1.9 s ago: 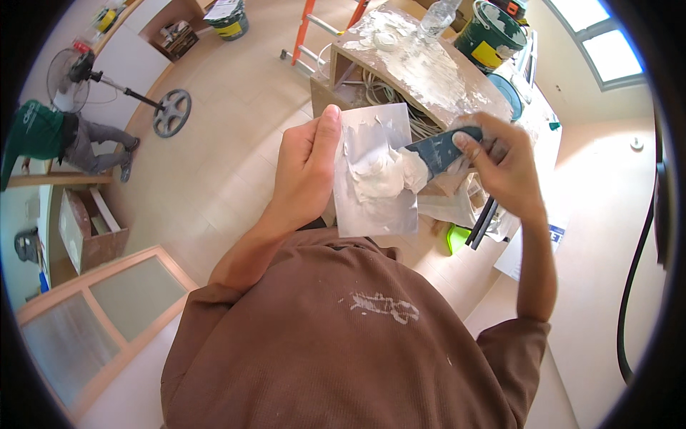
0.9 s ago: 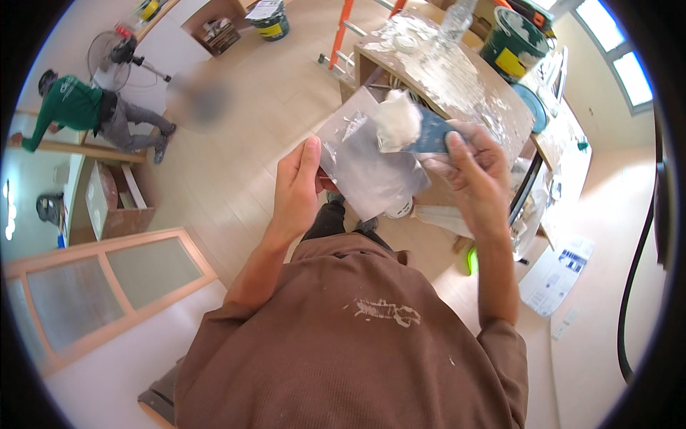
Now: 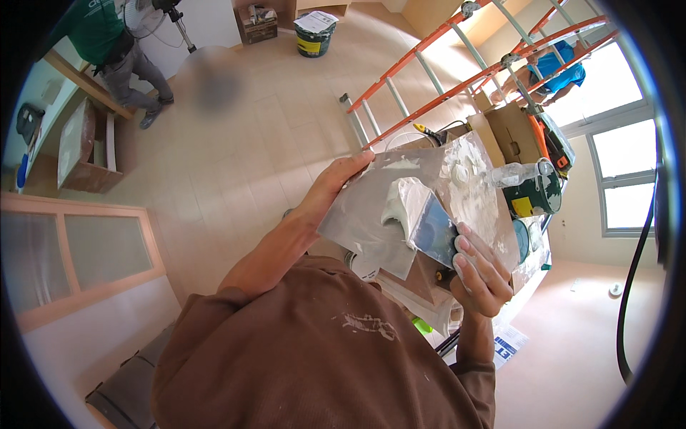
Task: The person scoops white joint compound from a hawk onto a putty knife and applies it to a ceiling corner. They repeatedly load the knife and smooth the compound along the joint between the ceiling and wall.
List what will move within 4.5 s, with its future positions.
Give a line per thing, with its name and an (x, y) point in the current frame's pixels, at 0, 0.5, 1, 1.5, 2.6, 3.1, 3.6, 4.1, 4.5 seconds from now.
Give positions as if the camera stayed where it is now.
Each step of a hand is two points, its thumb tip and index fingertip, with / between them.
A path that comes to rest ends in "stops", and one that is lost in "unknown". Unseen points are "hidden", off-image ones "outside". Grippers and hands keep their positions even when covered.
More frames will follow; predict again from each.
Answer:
wide metal scraper plate (hawk): (377, 212) (350, 151) (328, 139) (322, 134) (370, 199) (383, 211) (390, 206) (385, 205) (368, 195)
dark blue putty knife: (439, 234) (453, 186) (393, 158) (428, 148) (414, 125) (419, 130) (431, 146) (419, 152) (413, 165)
lump of white joint compound: (405, 204) (373, 159) (349, 150) (338, 145) (388, 219) (396, 235) (402, 230) (399, 226) (388, 208)
left hand: (366, 149)/(385, 172) (318, 99)/(343, 113) (294, 87)/(319, 93) (284, 82)/(306, 90) (354, 111)/(365, 151) (383, 122)/(393, 161) (397, 121)/(402, 160) (397, 122)/(399, 157) (385, 131)/(387, 155)
right hand: (454, 254)/(457, 257) (480, 204)/(483, 189) (417, 149)/(412, 137) (447, 138)/(439, 132) (430, 103)/(428, 91) (430, 103)/(423, 93) (438, 114)/(428, 112) (424, 121)/(417, 114) (417, 142)/(414, 138)

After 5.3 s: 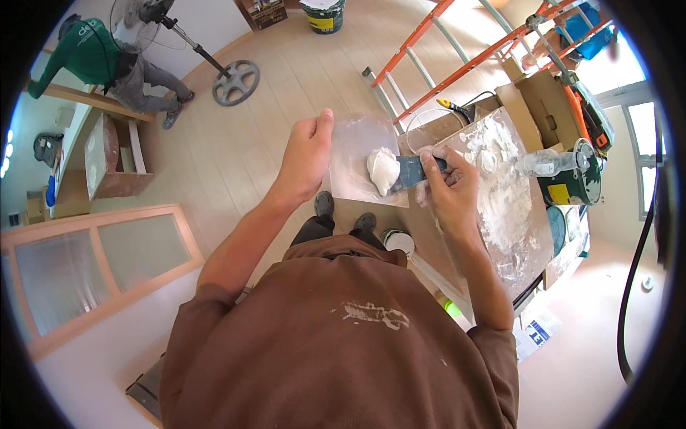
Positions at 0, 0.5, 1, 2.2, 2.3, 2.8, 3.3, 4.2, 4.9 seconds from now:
wide metal scraper plate (hawk): (368, 161) (367, 180) (370, 177) (367, 161) (367, 157) (354, 164) (355, 179) (358, 200) (381, 186)
dark blue putty knife: (412, 171) (424, 133) (411, 187) (422, 168) (416, 165) (408, 127) (394, 177) (427, 161) (425, 150)
lump of white joint compound: (383, 171) (386, 127) (371, 170) (384, 167) (381, 159) (375, 113) (357, 159) (391, 197) (380, 156)
left hand: (328, 112)/(336, 141) (327, 117)/(342, 150) (344, 118)/(369, 143) (319, 113)/(340, 145) (323, 119)/(336, 151) (304, 125)/(323, 152) (327, 120)/(350, 137) (319, 125)/(346, 157) (324, 135)/(342, 173)
right hand: (424, 157)/(419, 158) (444, 135)/(433, 120) (444, 213)/(436, 210) (438, 158)/(434, 156) (432, 158)/(428, 154) (432, 131)/(421, 119) (430, 203)/(421, 196) (451, 141)/(449, 137) (448, 154)/(445, 138)

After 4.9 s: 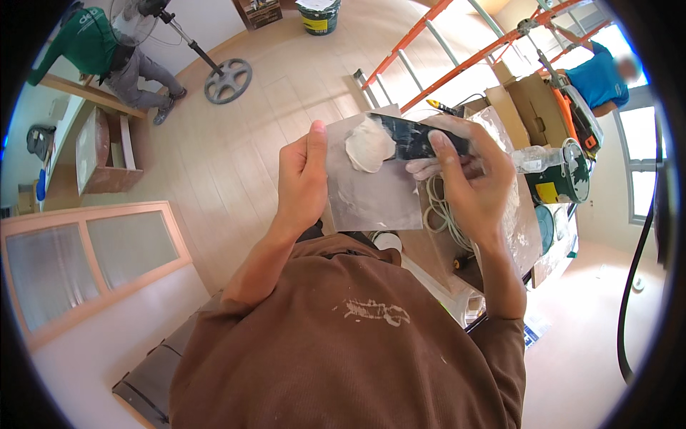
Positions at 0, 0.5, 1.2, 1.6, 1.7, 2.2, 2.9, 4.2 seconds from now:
wide metal scraper plate (hawk): (370, 175) (357, 185) (340, 173) (343, 185) (344, 192) (344, 168) (351, 177) (329, 172)
dark blue putty knife: (413, 138) (419, 183) (446, 187) (441, 139) (430, 136) (417, 153) (406, 147) (387, 179)
lump of white joint compound: (369, 145) (358, 161) (342, 144) (348, 160) (352, 169) (349, 145) (344, 144) (326, 144)
left hand: (315, 125)/(332, 163) (311, 117)/(345, 140) (304, 104)/(326, 131) (306, 111)/(331, 141) (309, 116)/(334, 147) (295, 111)/(326, 138) (307, 116)/(338, 138) (287, 106)/(318, 131)
right hand: (435, 142)/(432, 128) (460, 207)/(456, 198) (486, 196)/(476, 195) (471, 116)/(461, 100) (457, 106)/(446, 94) (443, 130)/(435, 124) (451, 148)/(440, 124) (442, 199)/(420, 179)

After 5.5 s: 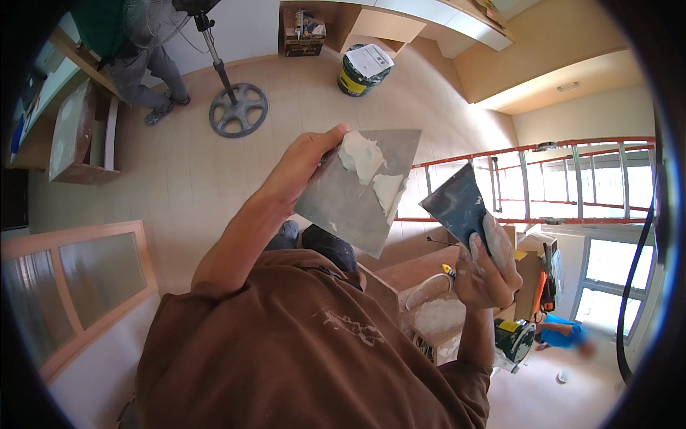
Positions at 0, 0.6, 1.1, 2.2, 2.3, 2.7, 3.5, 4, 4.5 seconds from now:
wide metal scraper plate (hawk): (360, 188) (416, 88) (448, 43) outside outside outside (471, 12) (496, 36) (490, 30)
dark blue putty knife: (460, 208) (486, 105) (489, 60) outside outside (473, 6) (494, 2) (521, 26) (529, 35)
lump of white joint compound: (362, 157) (414, 67) (446, 29) outside outside outside (476, 11) (497, 34) (491, 29)
left hand: (347, 128)/(360, 154) (404, 47)/(414, 67) (438, 13)/(444, 25) outside outside outside (477, 7)/(473, 11) (496, 29)/(495, 34) (492, 25)/(491, 30)
right hand: (469, 249)/(470, 238) (494, 119)/(508, 117) (492, 70)/(500, 62) outside outside (480, 10)/(483, 9) (503, 8)/(503, 3) (529, 31)/(526, 26) (533, 36)/(530, 35)

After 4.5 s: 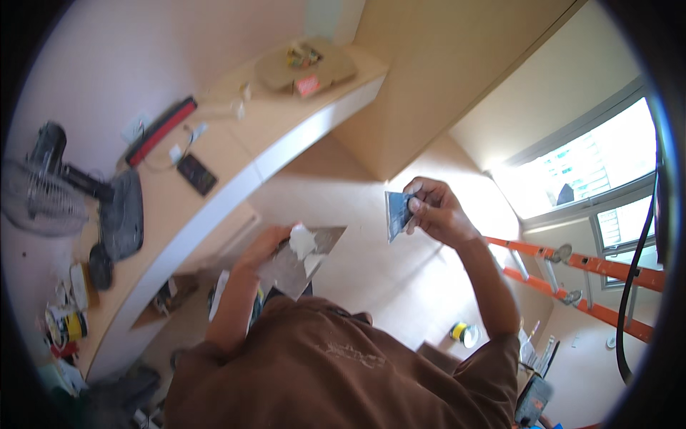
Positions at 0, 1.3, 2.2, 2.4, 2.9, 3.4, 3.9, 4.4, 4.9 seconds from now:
wide metal scraper plate (hawk): (300, 257) (359, 49) (363, 39) (365, 34) (367, 35) (371, 37) (365, 35) (359, 32) (360, 28)
dark blue putty knife: (400, 211) outside hidden hidden hidden hidden outside hidden hidden
lump of white joint compound: (302, 242) (359, 45) (361, 37) (362, 32) (364, 34) (368, 36) (362, 33) (357, 30) (359, 26)
left hand: (298, 224)/(306, 239) (352, 36)/(360, 44) (355, 28)/(361, 37) (356, 24)/(363, 31) (358, 25)/(363, 33) (358, 27)/(364, 35) (354, 23)/(359, 31) (350, 21)/(355, 30) (351, 17)/(357, 25)
right hand: (414, 202)/(405, 200) outside unknown

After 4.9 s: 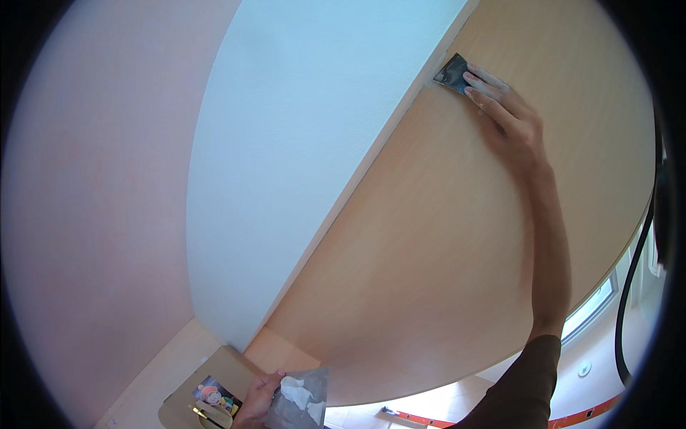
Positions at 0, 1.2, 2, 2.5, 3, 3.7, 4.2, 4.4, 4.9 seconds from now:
wide metal scraper plate (hawk): (299, 399) (297, 391) (293, 397) (292, 399) (298, 399) (294, 388) (297, 389) (297, 390) (308, 374)
dark blue putty knife: (454, 75) (436, 81) (494, 78) (472, 86) (462, 89) (412, 114) (413, 107) (406, 104) (443, 244)
lump of white joint compound: (296, 393) (294, 386) (290, 389) (289, 391) (294, 391) (289, 377) (291, 378) (293, 379) (296, 365)
left hand: (279, 370)/(291, 385) (278, 365)/(290, 378) (269, 368)/(281, 383) (272, 369)/(284, 386) (273, 368)/(286, 384) (267, 358)/(285, 369) (271, 359)/(289, 372) (271, 359)/(289, 371) (264, 352)/(287, 353)
right hand: (482, 97)/(475, 90) (464, 101)/(456, 94) (505, 86)/(505, 68) (484, 83)/(486, 74) (474, 90)/(472, 82) (442, 137)/(431, 130) (441, 130)/(433, 121) (439, 131)/(427, 118) (461, 245)/(461, 229)

